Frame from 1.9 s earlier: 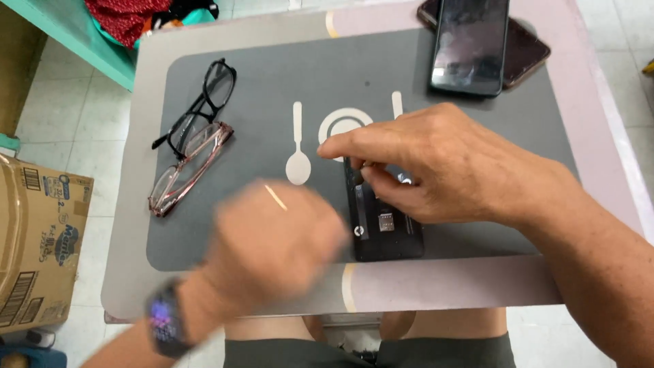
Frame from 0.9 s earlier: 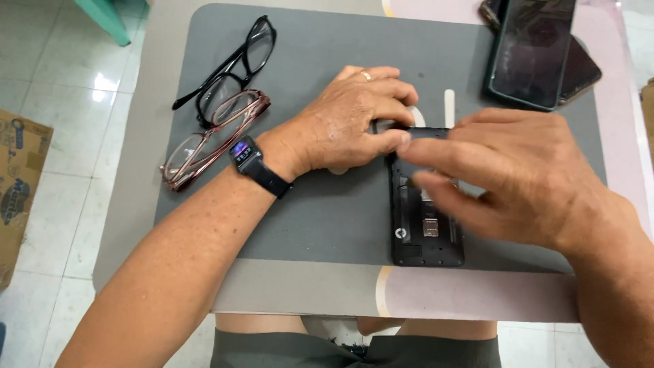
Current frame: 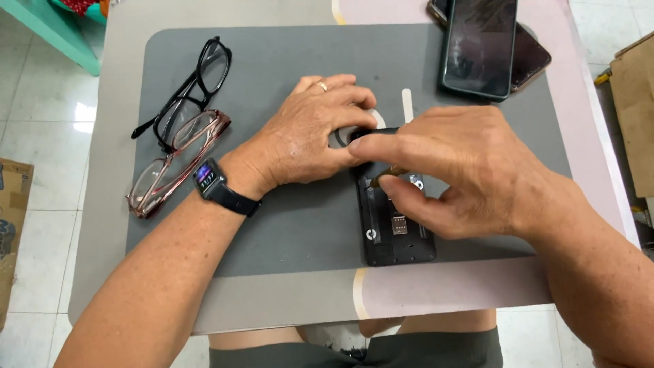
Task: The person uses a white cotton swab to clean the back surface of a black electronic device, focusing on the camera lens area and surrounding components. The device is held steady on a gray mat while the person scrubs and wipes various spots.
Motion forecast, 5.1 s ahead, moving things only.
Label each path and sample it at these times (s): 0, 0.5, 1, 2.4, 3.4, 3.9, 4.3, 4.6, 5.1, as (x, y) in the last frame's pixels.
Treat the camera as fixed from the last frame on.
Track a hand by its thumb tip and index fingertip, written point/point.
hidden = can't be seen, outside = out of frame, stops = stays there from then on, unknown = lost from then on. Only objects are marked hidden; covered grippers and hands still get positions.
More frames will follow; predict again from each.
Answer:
small brass precision screwdriver: (389, 173) (384, 175) (466, 135) (442, 156) (442, 154) hidden hidden hidden hidden
left hand: (367, 148)/(375, 133) (369, 155)/(374, 135) (373, 159)/(373, 134) stops
right hand: (390, 168)/(359, 163) (384, 152)/(364, 147) (443, 114)/(437, 112) (452, 117)/(425, 130) (452, 133)/(415, 137) (443, 110)/(427, 111) (447, 119)/(427, 125) (464, 122)/(426, 123) (461, 129)/(422, 127)

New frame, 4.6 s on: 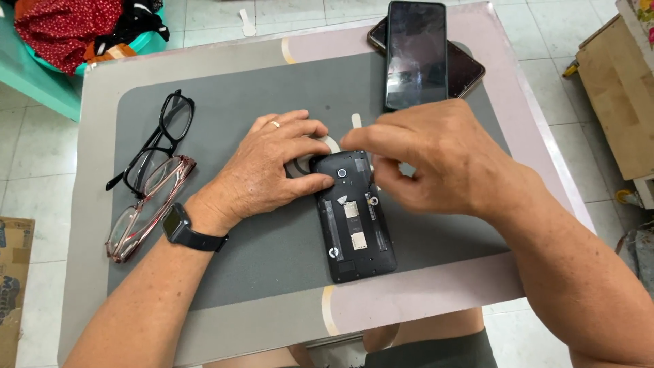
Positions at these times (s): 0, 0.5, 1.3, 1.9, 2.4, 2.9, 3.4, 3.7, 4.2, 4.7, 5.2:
right hand: (388, 143)/(353, 148) (389, 149)/(350, 152) (383, 167)/(339, 169) (388, 167)/(339, 165) (385, 169)/(343, 166) (381, 166)/(346, 167) (373, 142)/(348, 145) (365, 154)/(343, 158) (371, 142)/(351, 148) (379, 156)/(342, 156) (391, 165)/(341, 163)

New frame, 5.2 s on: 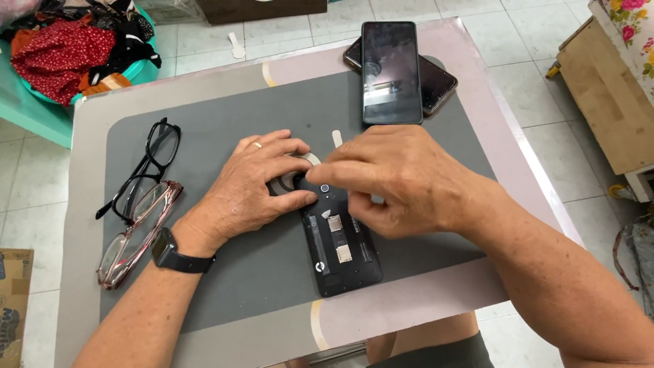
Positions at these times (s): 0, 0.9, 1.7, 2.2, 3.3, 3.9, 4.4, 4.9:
right hand: (365, 179)/(315, 181) (366, 176)/(321, 177) (342, 153)/(336, 164) (341, 162)/(332, 168) (369, 178)/(323, 181) (356, 164)/(325, 175) (357, 156)/(328, 158) (352, 165)/(330, 150)

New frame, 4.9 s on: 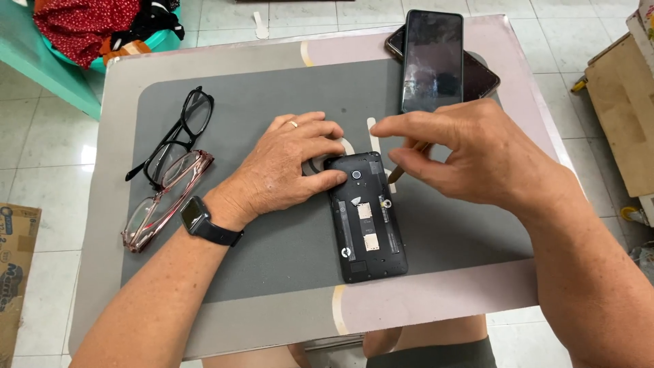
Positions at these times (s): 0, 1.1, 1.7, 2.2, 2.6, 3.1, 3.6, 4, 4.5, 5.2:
small brass precision screwdriver: (411, 156) (414, 132) (407, 133) (408, 132) (407, 133) (407, 133) (408, 133) (399, 133) (388, 134) (391, 136)
right hand: (394, 152)/(376, 133) (402, 116)/(394, 99) (395, 121)/(384, 103) (397, 121)/(385, 103) (395, 121)/(383, 104) (396, 120)/(384, 103) (406, 124)/(383, 105) (384, 119)/(337, 105) (393, 132)/(354, 109) (380, 122)/(361, 111)

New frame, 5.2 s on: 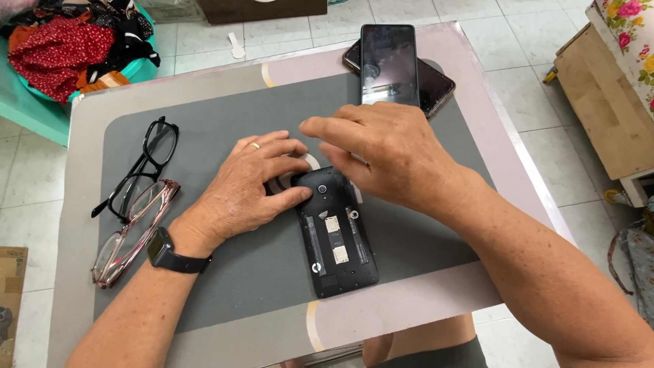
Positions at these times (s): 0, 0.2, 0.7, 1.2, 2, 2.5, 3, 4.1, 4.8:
small brass precision screwdriver: (344, 151) (345, 151) (347, 153) (344, 156) (351, 142) (345, 154) (356, 145) (352, 145) (357, 141)
left hand: (308, 194)/(309, 174) (308, 194)/(308, 172) (308, 194)/(309, 173) (305, 194)/(309, 174) (297, 191)/(305, 175) (289, 182)/(304, 174) (285, 178)/(305, 175) (297, 201)/(306, 179) (295, 201)/(304, 177)
right hand: (333, 137)/(311, 129) (357, 150)/(303, 140) (349, 148)/(303, 129) (347, 139)/(314, 124) (354, 135)/(318, 108) (349, 140)/(309, 120) (336, 134)/(326, 108) (345, 137)/(316, 120) (348, 132)/(327, 110)

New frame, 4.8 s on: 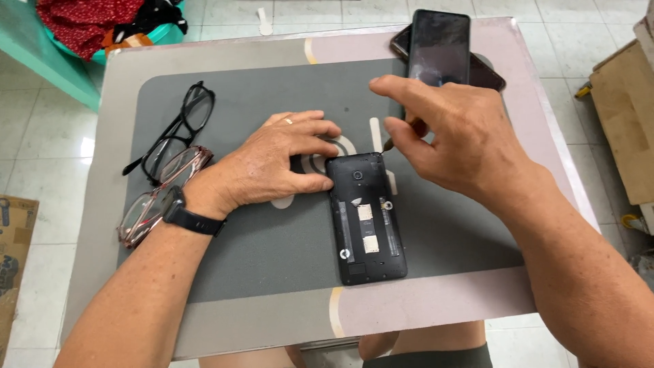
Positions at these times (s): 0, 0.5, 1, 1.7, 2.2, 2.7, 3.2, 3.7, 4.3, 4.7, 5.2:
small brass precision screwdriver: (405, 128) (403, 127) (404, 132) (396, 135) (383, 146) (385, 141) (372, 126) (375, 128) stops
left hand: (328, 184)/(337, 161) (329, 186)/(335, 161) (332, 183)/(334, 161) (332, 184)/(337, 162) (341, 190)/(342, 160) (341, 190)/(340, 162) (340, 188)/(339, 161) (340, 188)/(338, 162) (339, 189)/(339, 161) (335, 190)/(338, 162) (334, 191)/(337, 162)
right hand: (396, 117)/(380, 92) (400, 122)/(373, 86) (399, 121)/(372, 90) (387, 124)/(365, 100) (375, 132)/(358, 116) (385, 129)/(361, 111) (365, 118)/(334, 94) (372, 112)/(336, 108) (382, 136)/(339, 106) (376, 131)/(348, 106) (380, 137)/(339, 106)

